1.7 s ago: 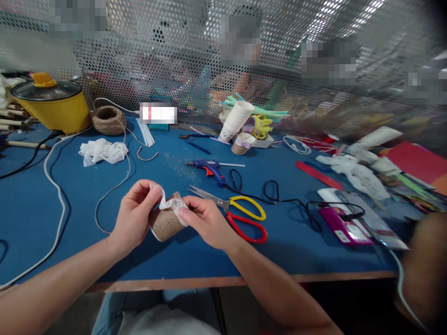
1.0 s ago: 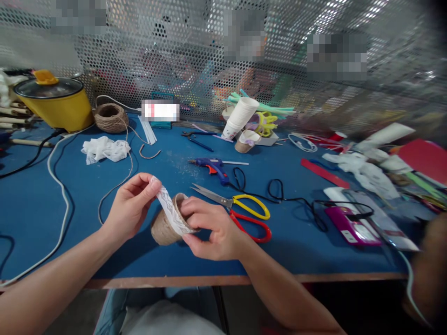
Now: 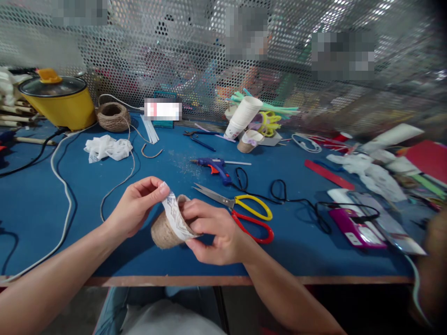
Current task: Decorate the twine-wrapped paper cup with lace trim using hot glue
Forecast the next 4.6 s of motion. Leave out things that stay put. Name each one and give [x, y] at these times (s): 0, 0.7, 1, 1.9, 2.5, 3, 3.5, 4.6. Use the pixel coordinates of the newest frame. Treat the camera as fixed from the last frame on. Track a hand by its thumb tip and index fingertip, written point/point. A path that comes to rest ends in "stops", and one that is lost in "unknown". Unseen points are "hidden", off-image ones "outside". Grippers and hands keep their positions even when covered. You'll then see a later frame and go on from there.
twine-wrapped paper cup: [170, 226] [168, 231] [168, 234] [167, 238] [175, 215] [176, 215] [175, 205] [177, 204]
white lace strip: [176, 221] [175, 226] [175, 230] [175, 233] [183, 201] stops
left hand: [172, 187]/[164, 192] [177, 195]/[169, 199] [178, 196]/[169, 201] [170, 192]/[185, 208] [171, 204]/[188, 207] [178, 213]/[189, 206] [190, 220]/[184, 192] [185, 215]/[180, 181]
right hand: [187, 235]/[195, 247] [188, 241]/[195, 254] [187, 244]/[196, 259] [189, 246]/[195, 263] [191, 219]/[191, 208] [193, 211]/[195, 213] [189, 209]/[193, 208] [186, 208]/[189, 209]

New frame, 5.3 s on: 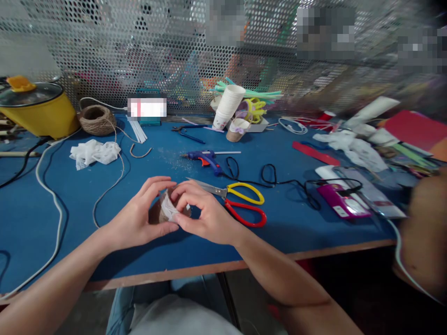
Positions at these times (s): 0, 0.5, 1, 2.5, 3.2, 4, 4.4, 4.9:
twine-wrapped paper cup: [166, 208] [164, 207] [169, 215] [178, 198] [173, 198] [174, 203] stops
white lace strip: [169, 207] [167, 205] [172, 199] [175, 193] [172, 197] [173, 197] [173, 197] [171, 200]
left hand: [175, 221]/[177, 186] [179, 221]/[175, 182] [158, 208]/[175, 182] [173, 198]/[167, 193] [175, 207]/[167, 198] [168, 202]/[163, 202] [167, 203]/[161, 202] [145, 179]/[148, 194]
right hand: [175, 215]/[183, 221] [173, 212]/[182, 219] [193, 196]/[179, 186] [166, 208]/[174, 186] [165, 213]/[172, 187] stops

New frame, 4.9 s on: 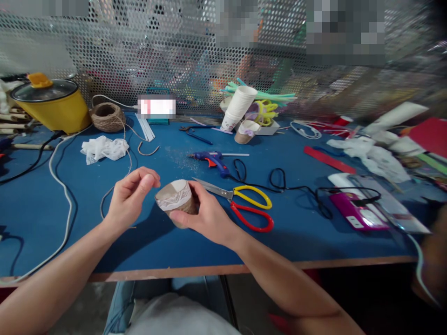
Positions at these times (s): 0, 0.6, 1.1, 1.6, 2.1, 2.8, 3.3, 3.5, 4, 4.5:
white lace strip: [177, 199] [176, 199] [175, 200] [175, 198] [178, 198] [177, 196] [180, 192] [179, 191] [180, 187] [173, 187]
left hand: [153, 176]/[155, 191] [146, 171]/[148, 169] [158, 176]/[157, 169] [165, 183]/[164, 173] [171, 189]/[169, 179] [165, 183]/[167, 177] [169, 189]/[166, 176] [163, 182]/[165, 174] [165, 192]/[167, 178] [176, 208]/[170, 201]
right hand: [171, 214]/[178, 188] [170, 213]/[177, 187] [169, 214]/[178, 184] [171, 211]/[178, 183] [171, 215]/[176, 189] [176, 208]/[178, 186] [180, 202]/[178, 187] [183, 198]/[178, 186] [191, 190]/[179, 185] [190, 190]/[174, 184]

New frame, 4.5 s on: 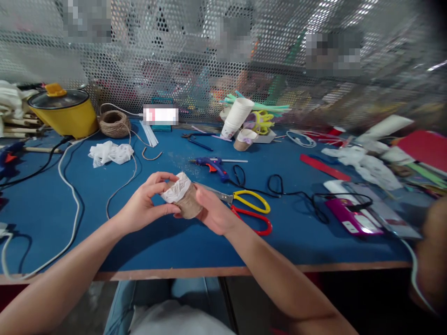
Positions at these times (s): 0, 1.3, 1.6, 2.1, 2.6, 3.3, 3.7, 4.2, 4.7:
twine-wrapped paper cup: [185, 196] [187, 193] [189, 193] [180, 195] [183, 204] [184, 211] [184, 210] [182, 224] [183, 225]
white lace strip: [178, 189] [180, 189] [184, 186] [178, 188] [181, 195] [179, 198] [179, 198] [179, 211] [181, 209]
left hand: [180, 209]/[175, 202] [175, 191]/[171, 193] [174, 192]/[173, 188] [177, 198]/[175, 202] [180, 205]/[177, 208] [177, 208]/[171, 209] [178, 206]/[171, 209] [178, 218]/[173, 219] [177, 217]/[169, 216]
right hand: [194, 192]/[178, 187] [178, 205]/[182, 184] [189, 191]/[181, 186] [188, 195]/[192, 186] [193, 191]/[193, 196] [193, 190]/[194, 193] [194, 188]/[193, 194] [188, 202]/[188, 207] [189, 200]/[183, 203]

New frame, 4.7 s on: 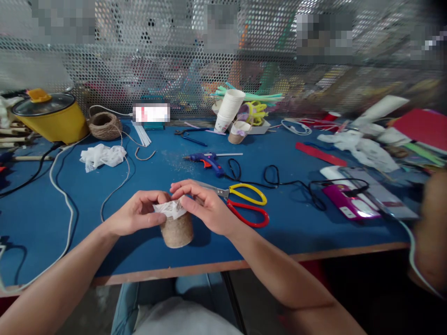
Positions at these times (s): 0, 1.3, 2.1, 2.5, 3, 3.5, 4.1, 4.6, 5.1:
twine-wrapped paper cup: [175, 224] [175, 210] [164, 209] [168, 210] [168, 206] [163, 201] [166, 198] [169, 195] [170, 195]
white lace strip: [172, 208] [171, 199] [163, 190] [168, 194] [164, 193] [160, 187] stops
blue hot glue gun: [207, 161] [207, 161] [207, 161] [207, 160] [220, 151] [211, 164] [206, 179] stops
left hand: [168, 217]/[161, 216] [171, 206]/[165, 208] [162, 198]/[155, 202] [169, 202]/[159, 206] [165, 200]/[157, 207] [166, 190]/[159, 200] stops
right hand: [180, 199]/[175, 202] [191, 186]/[187, 186] [252, 167]/[253, 170] [205, 163]/[209, 164] [214, 160]/[218, 164] [204, 183]/[202, 186] [198, 198]/[195, 199] [199, 198]/[198, 203] [199, 197]/[200, 202]

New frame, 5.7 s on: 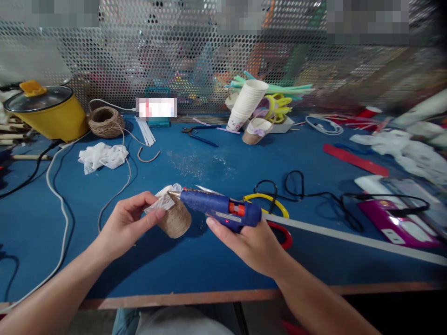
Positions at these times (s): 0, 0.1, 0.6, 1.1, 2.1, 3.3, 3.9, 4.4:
blue hot glue gun: [223, 208] [223, 208] [223, 210] [223, 211] [222, 215] [222, 216] [242, 180] [229, 167]
right hand: [209, 219]/[211, 227] [209, 219]/[210, 225] [209, 220]/[207, 224] [208, 222]/[208, 229] [208, 225]/[209, 230] [208, 226]/[207, 225] [227, 189]/[227, 191] [215, 166]/[222, 176]

